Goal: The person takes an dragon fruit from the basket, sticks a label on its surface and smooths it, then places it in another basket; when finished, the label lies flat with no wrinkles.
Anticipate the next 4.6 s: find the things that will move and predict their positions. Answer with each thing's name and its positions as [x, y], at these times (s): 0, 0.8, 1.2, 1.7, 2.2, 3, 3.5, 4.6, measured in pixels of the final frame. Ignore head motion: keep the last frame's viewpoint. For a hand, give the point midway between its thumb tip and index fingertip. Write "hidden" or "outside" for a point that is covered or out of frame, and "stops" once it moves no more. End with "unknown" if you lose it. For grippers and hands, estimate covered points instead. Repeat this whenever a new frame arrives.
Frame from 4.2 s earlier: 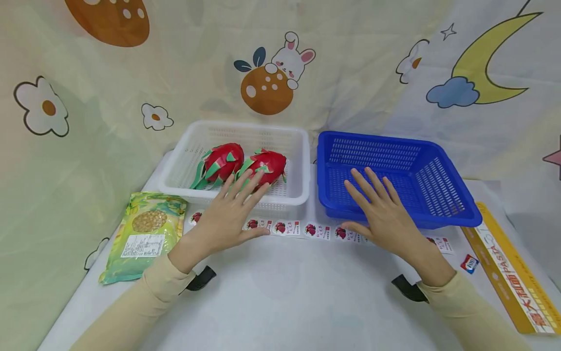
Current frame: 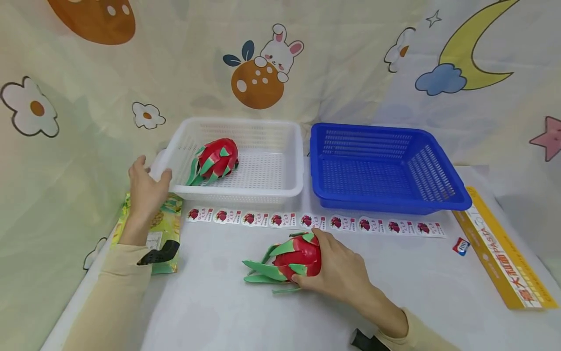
red dragon fruit with green leaves: [295, 258] [308, 260] stops
long strip of fruit labels: [311, 221] [311, 221] [311, 221] [313, 222] [315, 227] [322, 227] [316, 225] [307, 222]
white dragon fruit sticker label: [342, 223] [342, 223] [342, 223] [343, 225] [344, 229] [343, 228] [341, 223] [343, 255]
right hand: [305, 254] [339, 236] [352, 225] [351, 227] [353, 231] [347, 228] [331, 232] [348, 252]

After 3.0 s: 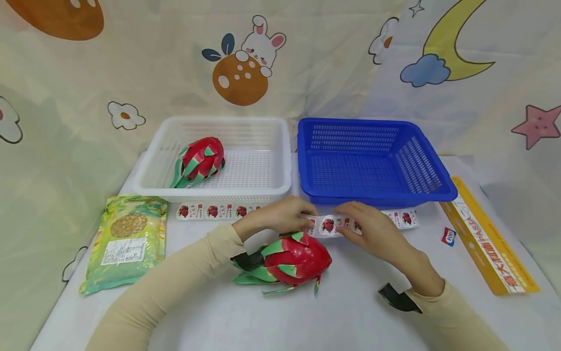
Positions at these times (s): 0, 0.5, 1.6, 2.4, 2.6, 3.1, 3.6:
long strip of fruit labels: [311, 224] [305, 223] [296, 220] stops
white dragon fruit sticker label: [332, 225] [329, 220] [332, 253] [320, 252] [320, 258] stops
left hand: [318, 227] [316, 225] [307, 225] [304, 254] [307, 253] [315, 253] [314, 251]
right hand: [337, 224] [321, 230] [338, 249] [323, 247] [321, 245] [312, 244] [317, 239]

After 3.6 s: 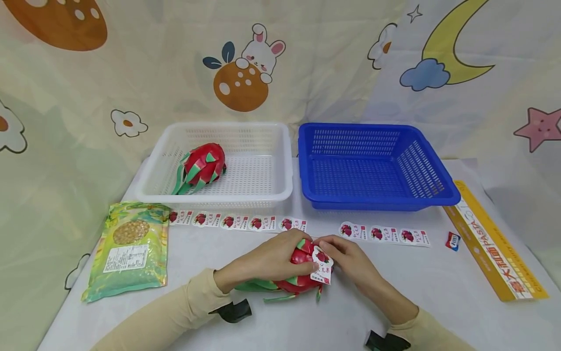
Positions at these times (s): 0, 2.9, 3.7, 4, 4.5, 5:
red dragon fruit with green leaves: [296, 267] [359, 157] [356, 149] [352, 156] stops
white dragon fruit sticker label: [322, 265] [384, 158] [377, 148] [372, 158] stops
left hand: [316, 257] [369, 153] [364, 143] [360, 151] [353, 150] [347, 156]
right hand: [319, 245] [447, 181] stops

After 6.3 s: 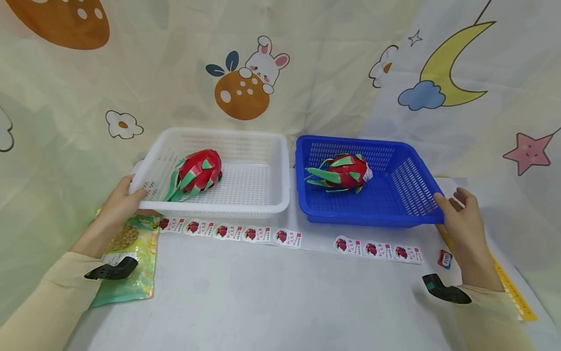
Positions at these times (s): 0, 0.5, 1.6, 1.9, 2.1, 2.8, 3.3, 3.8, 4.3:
red dragon fruit with green leaves: [199, 171] [199, 171] [198, 173] [199, 172] [198, 172] [198, 172] [200, 153] [235, 176] [289, 273]
right hand: [451, 188] [320, 140] [193, 161] [193, 161] [194, 160] [196, 160] [200, 140] [240, 162] [293, 262]

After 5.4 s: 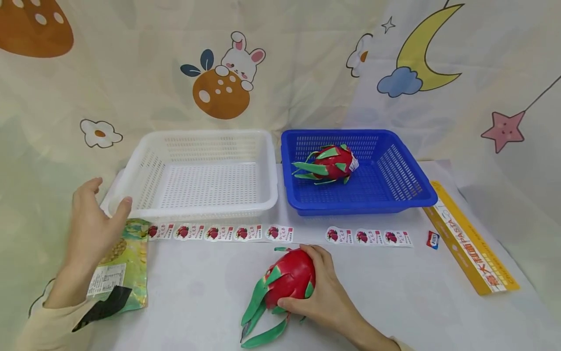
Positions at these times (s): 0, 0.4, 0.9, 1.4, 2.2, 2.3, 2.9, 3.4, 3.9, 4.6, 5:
long strip of fruit labels: [280, 233] [280, 233] [280, 233] [280, 233] [279, 234] [280, 234] [306, 238] [302, 241] [300, 240] [301, 240] [298, 244]
white dragon fruit sticker label: [338, 235] [338, 235] [338, 235] [338, 235] [339, 234] [340, 233] [341, 237] [340, 235] [338, 233] [349, 234] [356, 232]
left hand: [118, 190] [262, 261] [293, 292] [292, 293] [295, 287] [297, 280] [317, 240] [328, 238] [327, 233] [319, 232] [316, 232]
right hand: [291, 273] [295, 270] [307, 278] [341, 235] [342, 235] [343, 233] [343, 237] [342, 233] [335, 232] [356, 232] [367, 231]

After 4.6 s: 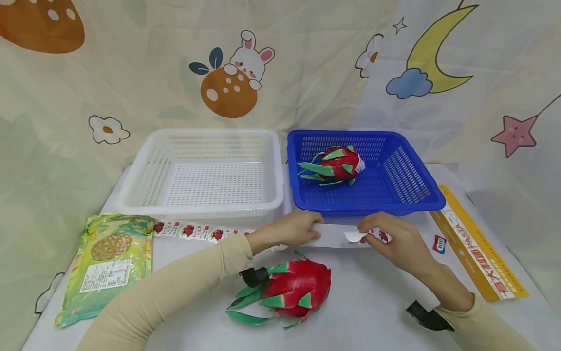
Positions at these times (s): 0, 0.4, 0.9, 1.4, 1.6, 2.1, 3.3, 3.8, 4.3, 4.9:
long strip of fruit labels: [307, 241] [303, 245] [284, 240] stops
white dragon fruit sticker label: [356, 236] [362, 234] [341, 260] [323, 272] [324, 274] [322, 271] [321, 276] [321, 275] [320, 276] [322, 280]
left hand: [325, 234] [321, 233] [304, 280] [304, 288] [304, 287] [303, 286] [303, 287] [303, 288] [312, 280] [320, 277]
right hand: [363, 234] [374, 234] [348, 255] [330, 271] [328, 271] [324, 267] [316, 261] [318, 278] [320, 276] [311, 261]

